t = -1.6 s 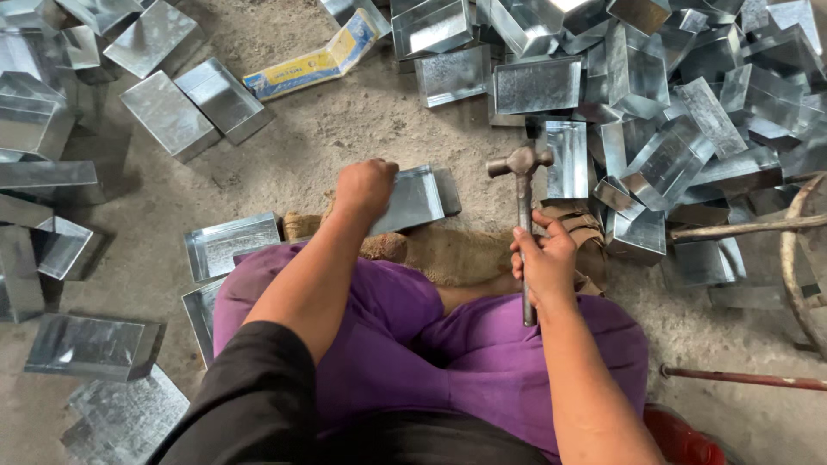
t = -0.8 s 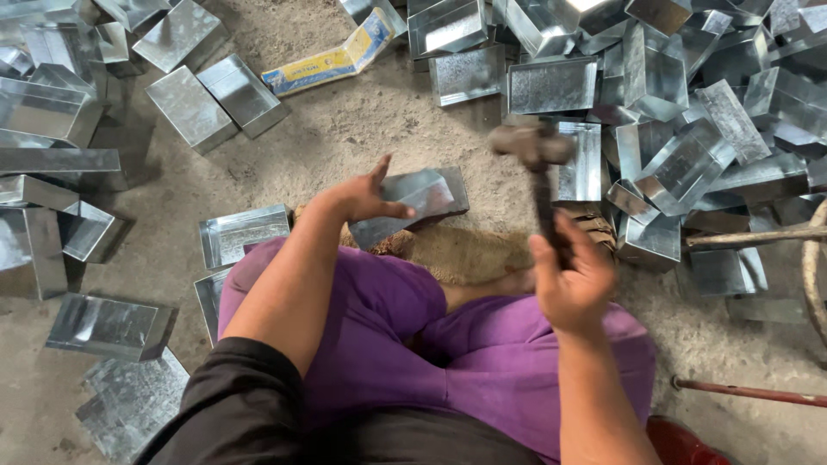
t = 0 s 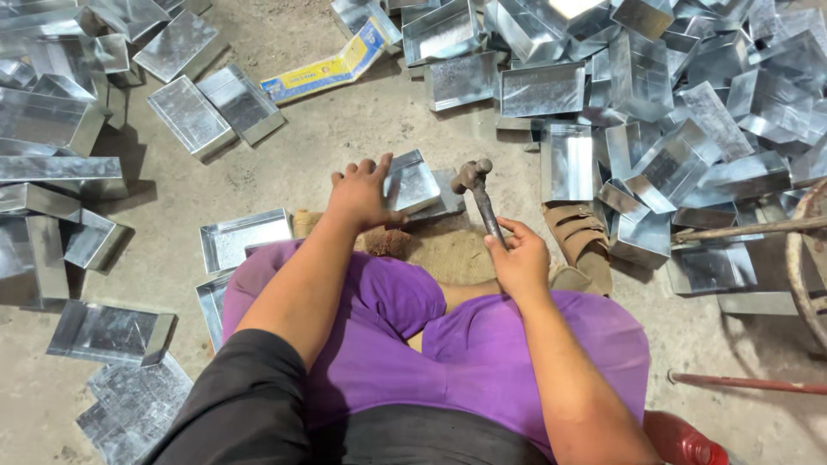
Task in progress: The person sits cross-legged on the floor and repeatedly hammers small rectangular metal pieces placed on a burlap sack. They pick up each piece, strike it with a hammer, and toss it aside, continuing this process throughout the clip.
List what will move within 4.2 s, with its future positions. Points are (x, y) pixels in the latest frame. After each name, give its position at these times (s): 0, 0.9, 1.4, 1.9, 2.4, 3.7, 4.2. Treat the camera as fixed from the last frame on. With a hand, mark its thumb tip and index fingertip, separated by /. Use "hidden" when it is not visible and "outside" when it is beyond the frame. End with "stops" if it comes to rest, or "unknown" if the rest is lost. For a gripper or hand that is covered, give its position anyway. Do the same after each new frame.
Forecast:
ball-peen hammer: (485, 207) (495, 213) (496, 211) (519, 202) (494, 129) (478, 187) (491, 200)
rectangular sheet-metal tray: (398, 187) (396, 196) (403, 187) (433, 170) (437, 180) (393, 184) (407, 194)
left hand: (399, 224)/(385, 156) (369, 182)/(354, 133) (384, 179)/(398, 153) (401, 172)/(407, 151) (403, 180)/(409, 154) (406, 176)/(410, 172) (414, 194)/(403, 159)
right hand: (487, 238)/(497, 220) (491, 234)/(500, 220) (490, 235)/(501, 219) (512, 233)/(525, 213) (486, 180)/(499, 164) (477, 222)/(488, 202) (493, 231)/(504, 212)

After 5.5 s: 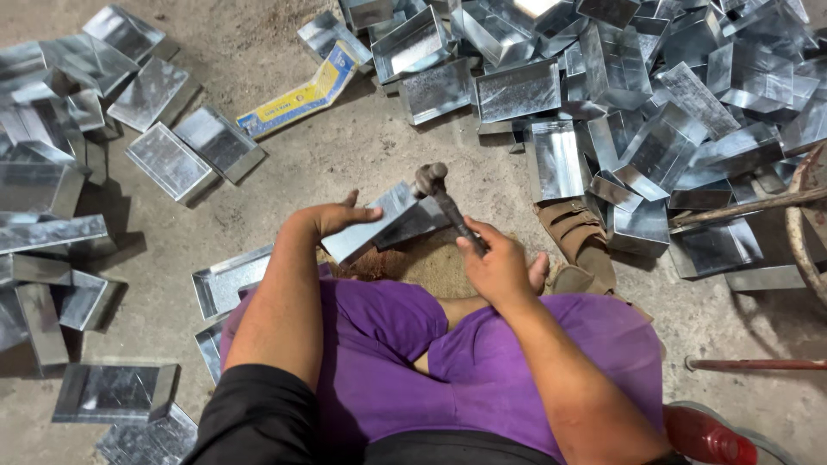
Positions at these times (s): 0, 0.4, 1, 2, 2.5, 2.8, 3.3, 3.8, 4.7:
ball-peen hammer: (450, 209) (453, 209) (473, 215) (480, 216) (466, 221) (468, 218) (518, 157) (468, 177) (491, 214)
rectangular sheet-metal tray: (371, 223) (370, 220) (383, 197) (374, 216) (368, 195) (377, 197) (422, 196) (419, 198) (397, 196)
left hand: (378, 213)/(351, 195) (381, 217)/(353, 190) (402, 233)/(373, 164) (351, 225)/(322, 169) (367, 191)/(378, 165) (382, 190)/(388, 181) (392, 203)/(394, 180) (384, 197)/(383, 166) (421, 198)/(388, 159)
right hand: (461, 239)/(467, 217) (466, 238)/(472, 220) (473, 235)/(478, 221) (474, 232)/(482, 219) (466, 238)/(471, 224) (466, 237)/(472, 222) (510, 213)/(521, 192) (472, 212)/(484, 186) (488, 235)/(495, 218)

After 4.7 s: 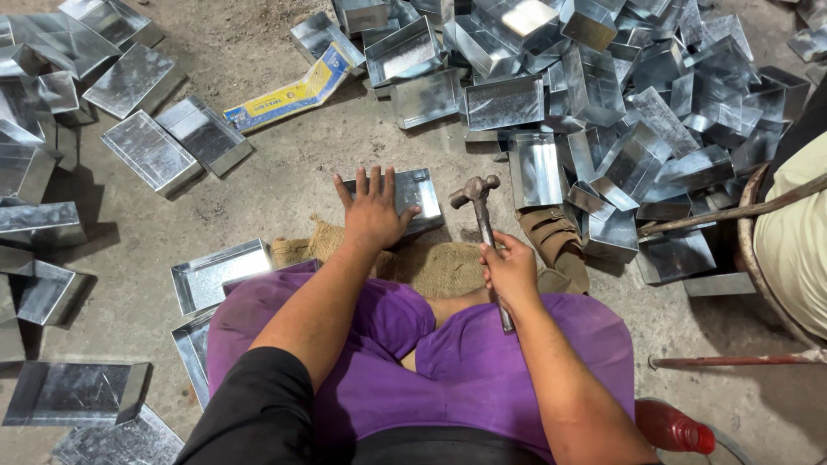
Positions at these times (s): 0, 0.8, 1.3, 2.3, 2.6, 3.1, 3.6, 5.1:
ball-peen hammer: (485, 226) (484, 227) (478, 223) (446, 251) (438, 253) (452, 240) (446, 238) (507, 198)
rectangular sheet-metal tray: (394, 203) (394, 222) (394, 211) (733, 153) hidden hidden hidden hidden
rectangular sheet-metal tray: (193, 351) (193, 351) (193, 351) (193, 351) (193, 351) (193, 351) (193, 333) (343, 214)
left hand: (418, 206)/(388, 166) (400, 218)/(396, 176) (400, 251)/(385, 177) (678, 141)/outside (426, 182)/(425, 117) (218, 315)/(166, 310) (198, 326)/(173, 334) (367, 194)/(370, 189)
right hand: (481, 246)/(487, 230) (482, 247)/(489, 232) (476, 246)/(483, 227) (439, 268)/(445, 247) (432, 270)/(442, 247) (449, 255)/(456, 231) (438, 252)/(446, 234) (496, 246)/(517, 212)

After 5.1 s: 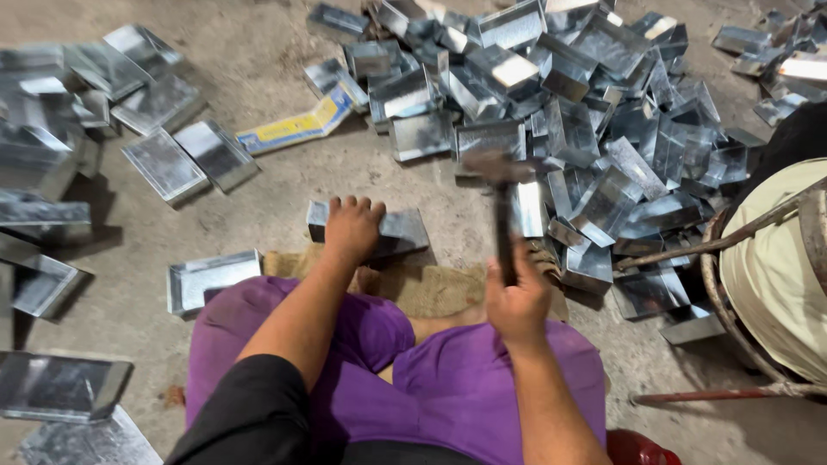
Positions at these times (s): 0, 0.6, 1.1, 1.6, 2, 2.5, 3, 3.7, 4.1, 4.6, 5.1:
ball-peen hammer: (503, 220) (463, 221) (628, 152) (469, 189) (530, 209) (448, 233) (457, 235) (457, 227) (654, 258) (450, 232) (454, 240)
rectangular sheet-metal tray: (351, 226) (351, 217) (398, 213) (388, 207) (361, 215) (369, 218) (375, 225) (365, 234) (358, 240) (361, 236) (367, 223)
left hand: (375, 216)/(377, 213) (374, 212)/(380, 204) (382, 222)/(382, 198) (375, 215)/(385, 186) (382, 214)/(390, 216) (383, 218)/(392, 214) (388, 233)/(377, 203) (370, 263)/(358, 204) (362, 236)/(339, 216) (363, 234)/(341, 213) (368, 262)/(356, 200)
right hand: (493, 264)/(512, 232) (463, 257)/(477, 227) (544, 222)/(576, 205) (467, 231)/(481, 196) (501, 253)/(517, 237) (452, 270)/(461, 246) (460, 271)/(470, 245) (462, 272)/(470, 248) (533, 273)/(549, 261) (455, 272)/(464, 250) (453, 275)/(464, 254)

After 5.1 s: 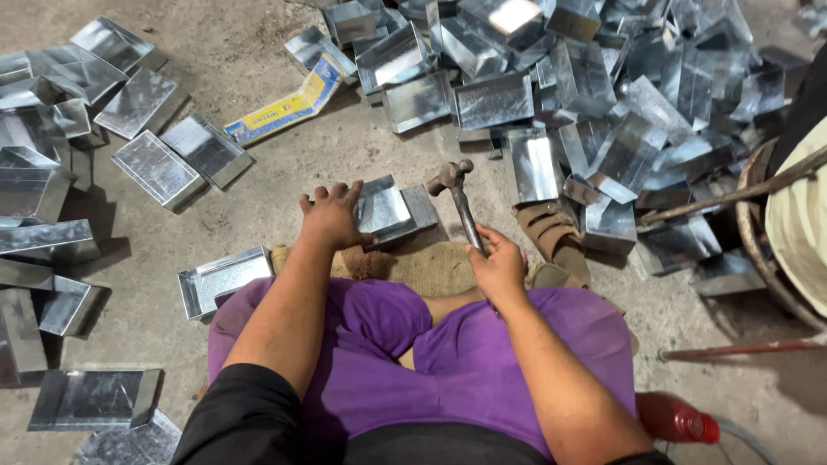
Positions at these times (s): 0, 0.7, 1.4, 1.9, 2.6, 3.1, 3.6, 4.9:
ball-peen hammer: (464, 213) (471, 205) (589, 175) (502, 179) (410, 177) (494, 189) (485, 201) (429, 223)
rectangular sheet-metal tray: (368, 211) (358, 220) (362, 206) (369, 209) (408, 202) (382, 202) (354, 211) (356, 229)
left hand: (377, 246)/(356, 182) (342, 218)/(328, 182) (365, 193)/(370, 192) (372, 192)/(374, 185) (378, 209)/(379, 186) (361, 201)/(372, 176) (384, 201)/(363, 176) (364, 215)/(336, 196)
right hand: (467, 250)/(475, 227) (472, 246)/(481, 222) (539, 245)/(564, 227) (499, 230)/(515, 203) (440, 221)/(440, 192) (495, 242)/(509, 213) (490, 248)/(500, 220) (451, 253)/(458, 235)

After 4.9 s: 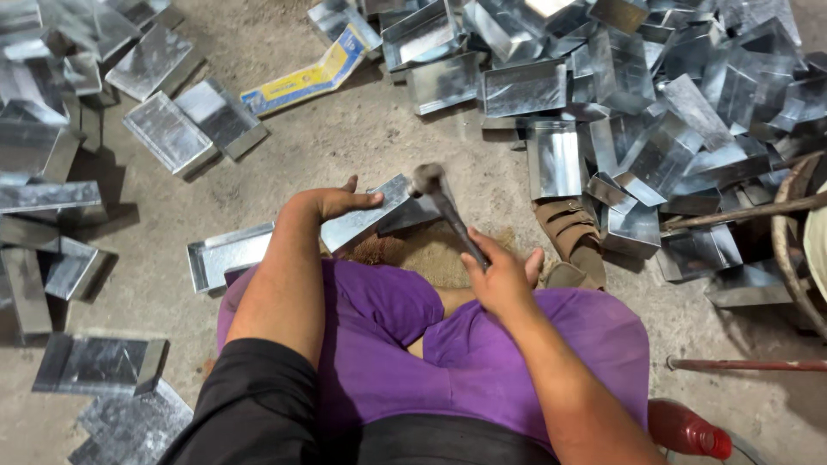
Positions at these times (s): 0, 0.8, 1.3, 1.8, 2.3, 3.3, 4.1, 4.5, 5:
ball-peen hammer: (448, 214) (480, 200) (486, 198) (476, 205) (540, 176) (496, 197) (458, 206) (484, 202) (473, 198)
rectangular sheet-metal tray: (368, 214) (378, 199) (385, 189) (387, 191) (399, 171) (381, 195) (387, 207) (385, 207) (378, 209)
left hand: (379, 201)/(349, 179) (385, 230)/(369, 168) (388, 226)/(374, 157) (388, 225)/(378, 159) (409, 216)/(371, 142) (391, 235)/(379, 162) (388, 247)/(396, 176) (414, 213)/(390, 170) (386, 258)/(383, 175)
right hand: (470, 247)/(478, 229) (486, 244)/(496, 221) (489, 243)/(500, 220) (483, 247)/(493, 224) (538, 241)/(552, 214) (502, 247)/(513, 223) (472, 240)/(478, 219) (483, 238)/(492, 216) (475, 239)/(484, 219)

